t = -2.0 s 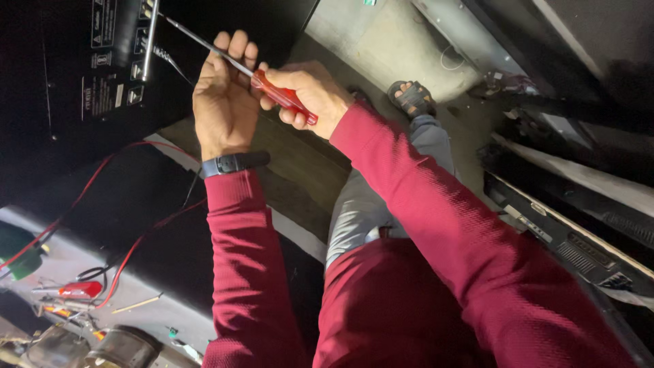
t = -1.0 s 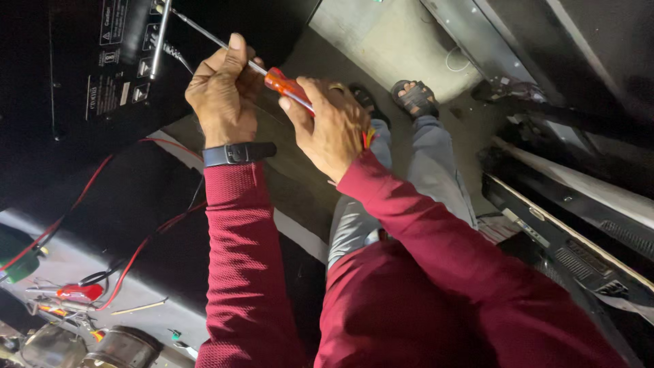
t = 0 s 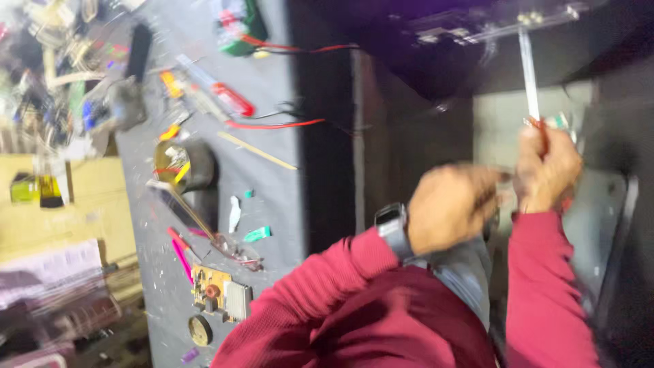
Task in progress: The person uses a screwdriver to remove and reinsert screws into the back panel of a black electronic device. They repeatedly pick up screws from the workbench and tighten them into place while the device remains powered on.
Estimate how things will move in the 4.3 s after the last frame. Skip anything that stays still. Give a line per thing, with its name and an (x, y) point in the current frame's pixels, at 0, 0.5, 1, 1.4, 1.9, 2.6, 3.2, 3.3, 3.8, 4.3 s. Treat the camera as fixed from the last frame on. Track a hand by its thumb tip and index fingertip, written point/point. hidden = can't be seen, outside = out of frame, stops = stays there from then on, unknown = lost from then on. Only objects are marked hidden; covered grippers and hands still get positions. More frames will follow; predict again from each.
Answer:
long screwdriver with orange-red handle: (535, 121) (522, 134) (539, 144) (539, 169) (526, 288) (574, 336) (546, 307) (535, 287) (509, 176) (537, 156)
small dark screw: hidden hidden hidden hidden (478, 202) (514, 215) (510, 188) (511, 165) (514, 75) (546, 48)
left hand: (498, 199)/(505, 179) (246, 203)/(239, 189) (251, 206)/(251, 199) (248, 207)/(244, 196) (434, 195)/(452, 196) (503, 215)/(524, 222) (504, 200)/(519, 201) (500, 184)/(515, 185) (512, 85)/(521, 84) (541, 55)/(547, 52)
right hand: (528, 141)/(531, 138) (514, 138)/(511, 144) (554, 146)/(531, 154) (542, 173)/(524, 178) (531, 318)/(544, 289) (576, 355)/(597, 332) (556, 325)/(544, 298) (543, 307)/(535, 283) (505, 191)/(503, 177) (527, 169)/(531, 155)

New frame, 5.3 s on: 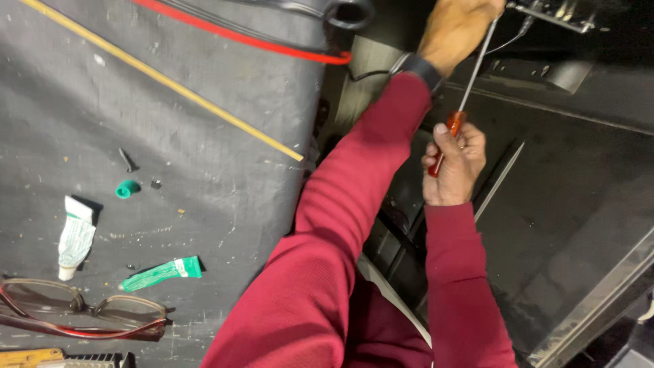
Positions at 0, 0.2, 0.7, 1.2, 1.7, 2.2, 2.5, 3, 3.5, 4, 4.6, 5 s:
long screwdriver with orange-red handle: (459, 111) (443, 112) (404, 106) (394, 102) (390, 106) (385, 107) (386, 102) (376, 141) (359, 213) (360, 231) (357, 229) (371, 232)
small dark screw: (501, 3) (501, 4) (471, 4) hidden hidden hidden hidden hidden hidden hidden hidden hidden
left hand: (496, 1)/(493, 7) (469, 20)/(471, 11) (452, 78)/(454, 78) (463, 80)/(471, 76) (476, 70)/(471, 76) (445, 79)/(464, 59) (455, 81)/(465, 63) (495, 66)/(483, 59) (499, 19)/(484, 36) (508, 17)/(495, 28) (493, 36)/(484, 41) (411, 172)/(410, 169)
right hand: (445, 124)/(456, 120) (455, 124)/(439, 119) (435, 119)/(414, 119) (451, 117)/(416, 123) (442, 120)/(409, 121) (433, 129)/(410, 132) (438, 126)/(420, 134) (432, 171)/(409, 173) (386, 234)/(376, 233) (380, 250)/(372, 247) (374, 246)/(367, 245) (397, 250)/(383, 247)

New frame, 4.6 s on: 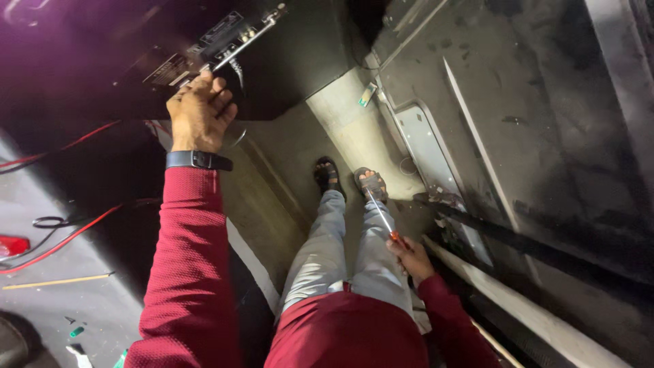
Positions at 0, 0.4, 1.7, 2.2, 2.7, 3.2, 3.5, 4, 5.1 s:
long screwdriver with orange-red handle: (391, 232) (389, 231) outside outside stops
small green and white carton: (367, 95) (367, 95) (367, 95) (367, 95) (367, 95) (367, 95) (367, 95) (367, 95) (375, 120)
left hand: (205, 72)/(207, 78) (258, 181)/(256, 180) outside outside outside/(103, 362) (267, 167)/(245, 137) (362, 127)/(342, 113) (392, 110)/(371, 111) (386, 110)/(375, 110)
right hand: (388, 242)/(390, 244) (402, 233)/(395, 237) (22, 316)/outside (25, 365)/outside (147, 316)/(145, 306) (406, 171)/(412, 167) (427, 195)/(438, 192) (442, 195)/(452, 189) (459, 209)/(467, 190)

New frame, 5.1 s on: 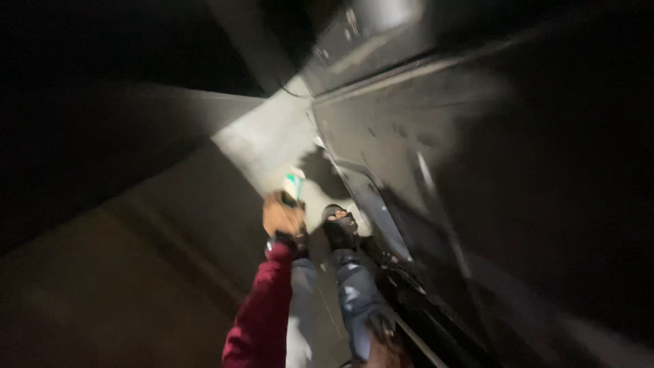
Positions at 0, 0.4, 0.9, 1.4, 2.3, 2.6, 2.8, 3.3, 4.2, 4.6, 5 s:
small green and white carton: (293, 186) (314, 268) (222, 291) (204, 280) outside outside outside (43, 364) (68, 327) (86, 305) (99, 287)
left hand: (298, 202)/(288, 194) outside/(251, 349) outside outside outside outside outside unknown
right hand: (339, 332)/(355, 307) (294, 351)/(299, 302) outside outside outside outside outside outside unknown

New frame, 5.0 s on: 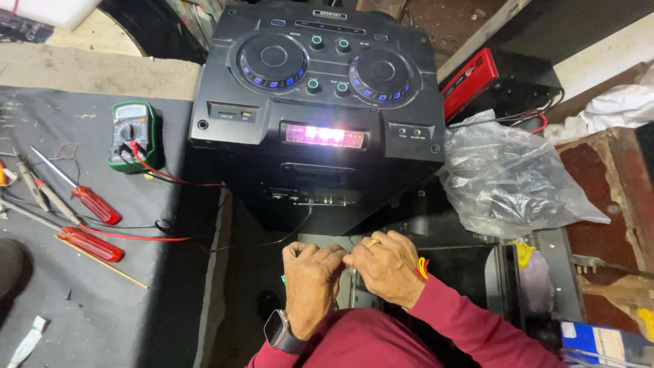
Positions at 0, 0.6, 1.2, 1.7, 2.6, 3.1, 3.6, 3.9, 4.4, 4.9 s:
small green and white carton: (285, 279) (287, 280) (316, 250) (220, 275) (53, 349) (50, 352) (67, 341) (67, 344) (49, 344) (59, 330)
green glue tube: (347, 256) (352, 257) (370, 228) (249, 268) (53, 357) (50, 359) (69, 347) hidden hidden hidden
white glue tube: (28, 342) (28, 342) (28, 342) (28, 342) outside outside (25, 354) (12, 366) hidden hidden
small green cap: (351, 255) (354, 258) (350, 228) (210, 284) hidden hidden hidden hidden hidden hidden
left hand: (344, 264)/(346, 253) (346, 264)/(349, 255) (318, 249)/(306, 228) (204, 272)/(187, 263) (6, 364)/outside (4, 362)/outside (18, 349)/(23, 342) (19, 350)/(21, 344) (17, 351)/(21, 343) (15, 353)/(32, 332)
right hand: (346, 260)/(361, 260) (352, 264)/(362, 257) (373, 239)/(375, 229) (249, 280)/(248, 265) outside outside (9, 365)/outside outside (42, 365)/outside (29, 350)/(9, 338)

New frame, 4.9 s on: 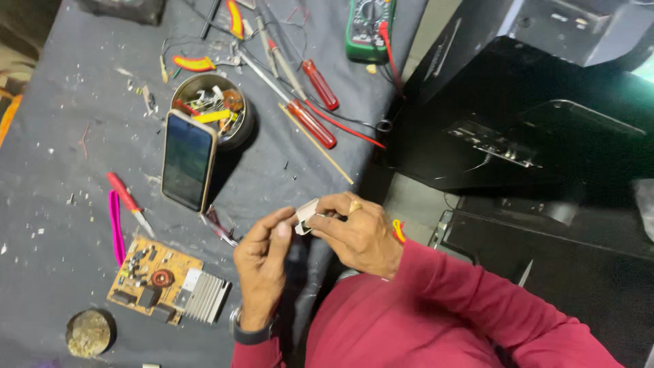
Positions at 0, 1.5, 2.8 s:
small green and white carton: (306, 217) (303, 222) (283, 191)
left hand: (284, 225)/(288, 210) (297, 242)/(298, 221) (340, 339)/(295, 326)
right hand: (313, 232)/(308, 217) (329, 232)/(319, 221) (367, 271)/(353, 261)

